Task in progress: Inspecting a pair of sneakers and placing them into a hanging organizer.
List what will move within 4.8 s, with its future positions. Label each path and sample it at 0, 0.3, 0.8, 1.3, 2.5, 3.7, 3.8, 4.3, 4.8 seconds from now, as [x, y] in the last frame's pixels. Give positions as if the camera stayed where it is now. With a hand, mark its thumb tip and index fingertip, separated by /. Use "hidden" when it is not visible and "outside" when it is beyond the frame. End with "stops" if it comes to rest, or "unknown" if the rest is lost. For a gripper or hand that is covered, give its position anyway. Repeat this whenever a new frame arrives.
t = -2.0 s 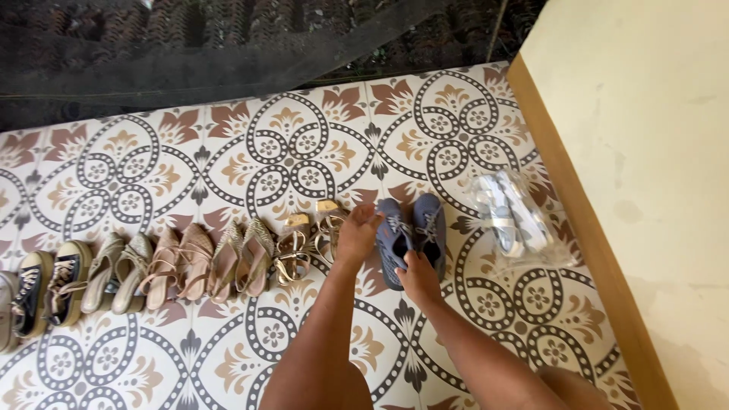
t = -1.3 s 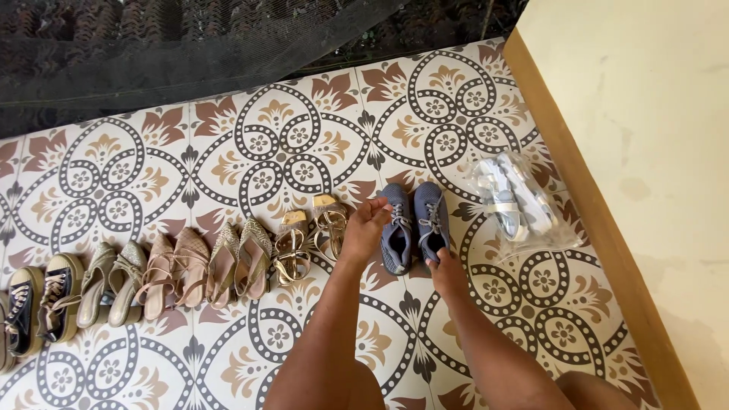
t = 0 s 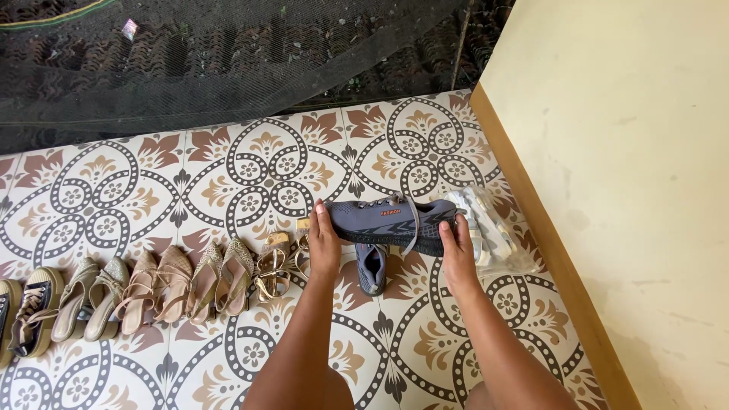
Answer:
blue-gray lace-up sneaker: [390, 224] [393, 223] [397, 224] [402, 239] [393, 223] [408, 232] [418, 227] [431, 217] [441, 263]
left hand: [320, 207]/[321, 200] [322, 207]/[325, 203] [324, 207]/[337, 221] [335, 213]/[339, 244] [325, 214]/[332, 203] [364, 210]/[357, 199] [380, 215]/[367, 200] [435, 241]/[417, 230] [442, 280]/[436, 279]
right hand: [446, 224]/[456, 214] [448, 221]/[458, 211] [466, 225]/[455, 209] [475, 212]/[449, 249] [453, 238]/[449, 202] [444, 258]/[449, 235] [455, 252]/[460, 234] [456, 244]/[465, 222] [458, 284]/[464, 269]

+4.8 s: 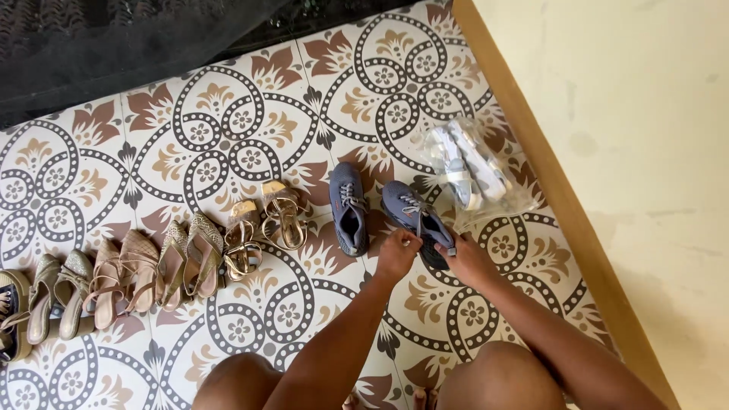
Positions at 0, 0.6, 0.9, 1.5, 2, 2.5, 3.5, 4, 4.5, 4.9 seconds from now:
blue-gray lace-up sneaker: [417, 221] [409, 232] [408, 235] [410, 233] [410, 233] [411, 232] [412, 233] [411, 227] [411, 235] [410, 236]
left hand: [419, 240]/[414, 239] [410, 239]/[405, 235] [393, 235]/[390, 239] [401, 238]/[396, 232] [405, 246]/[402, 236] [402, 233]/[401, 235] [381, 227]/[386, 239] [416, 245]/[419, 246] [391, 248]/[395, 252] [381, 238]/[377, 246]
right hand: [437, 245]/[445, 225] [438, 273]/[436, 246] [421, 249]/[417, 233] [422, 237]/[423, 237] [423, 237]/[426, 234] [425, 237]/[426, 233] [454, 233]/[450, 217] [411, 278]/[410, 275] [413, 229]/[415, 221] [466, 230]/[475, 227]

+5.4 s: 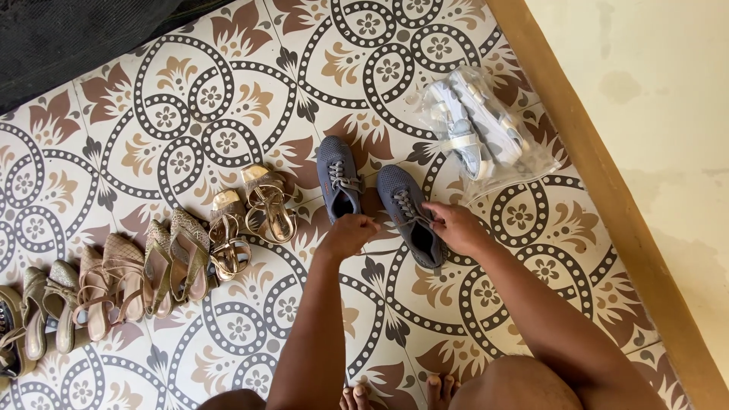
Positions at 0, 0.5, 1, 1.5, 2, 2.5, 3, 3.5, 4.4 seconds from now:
left hand: [375, 225]/[374, 231] [384, 243]/[382, 236] [393, 233]/[386, 224] [398, 237]/[387, 249] [411, 192]/[415, 199] [421, 212]/[421, 199] [421, 207]/[423, 203] [418, 211]/[418, 199] [395, 227]/[397, 228]
right hand: [433, 226]/[425, 204] [457, 207]/[457, 184] [437, 219]/[436, 216] [447, 222]/[448, 220] [441, 210]/[438, 201] [435, 215]/[429, 209] [435, 208]/[430, 209] [434, 207]/[427, 208] [443, 215]/[438, 217]

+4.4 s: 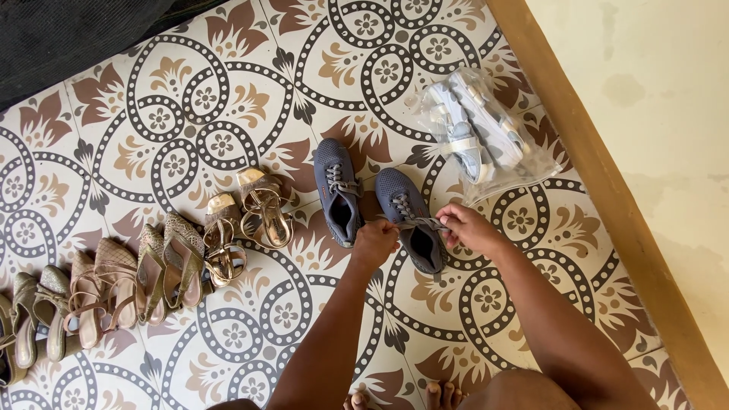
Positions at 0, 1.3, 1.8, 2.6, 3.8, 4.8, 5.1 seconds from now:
blue-gray lace-up sneaker: [410, 220] [411, 219] [413, 221] [415, 160] hidden hidden hidden
left hand: [394, 231]/[396, 231] [386, 226]/[391, 229] [395, 187]/[378, 170] [311, 157]/[325, 149] unknown
right hand: [443, 219]/[438, 221] [451, 206]/[449, 198] [425, 275]/[443, 225] [531, 146]/[505, 140] unknown

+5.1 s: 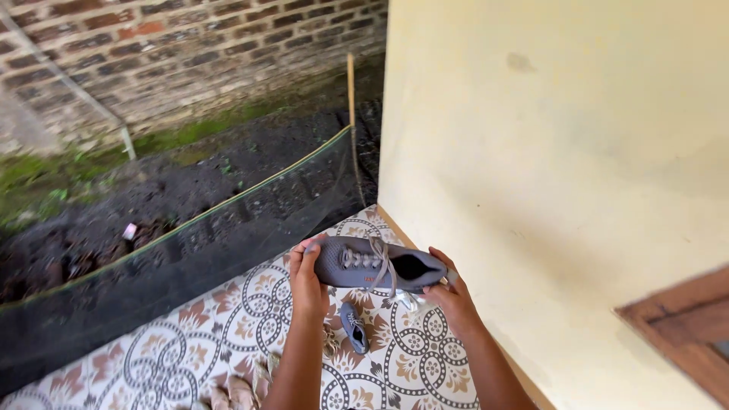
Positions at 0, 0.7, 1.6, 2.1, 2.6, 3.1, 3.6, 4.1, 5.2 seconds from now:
blue-gray lace-up sneaker: [378, 264] [497, 346] outside outside outside outside outside outside hidden
left hand: [310, 245]/[312, 241] [441, 275]/[448, 268] outside outside outside outside outside outside unknown
right hand: [429, 288]/[429, 251] outside/[589, 378] outside outside outside outside unknown

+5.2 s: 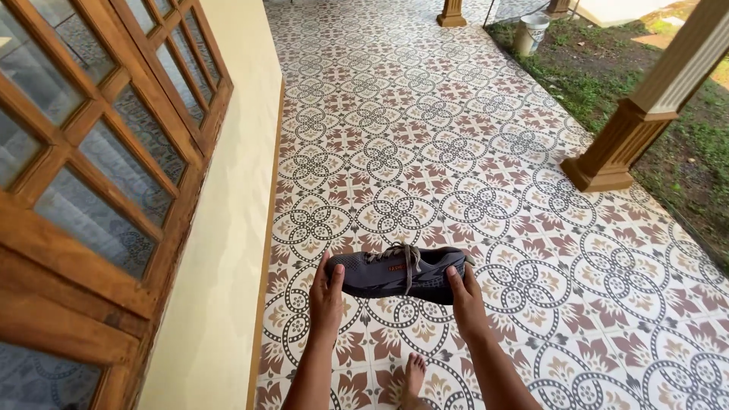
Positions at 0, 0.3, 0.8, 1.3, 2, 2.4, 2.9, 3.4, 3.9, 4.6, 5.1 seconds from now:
blue-gray lace-up sneaker: [396, 274] [397, 291] [385, 202] [366, 152] [372, 148] [380, 110] [360, 70] [354, 80] [367, 97] [353, 100] [340, 78]
left hand: [338, 266]/[327, 254] [335, 290]/[326, 272] [332, 200]/[331, 203] [321, 131]/[329, 155] [327, 134]/[336, 155] [343, 103]/[339, 109] [328, 71]/[328, 70] [321, 84]/[321, 79] [329, 102]/[324, 94] [318, 99]/[314, 93] [307, 81]/[302, 76]
right hand: [453, 268]/[448, 257] [458, 284]/[450, 271] [429, 198]/[432, 187] [411, 131]/[398, 143] [415, 137]/[410, 137] [419, 116]/[415, 109] [394, 59]/[386, 65] [389, 65]/[383, 69] [407, 81]/[397, 86] [391, 88]/[385, 91] [376, 64]/[370, 64]

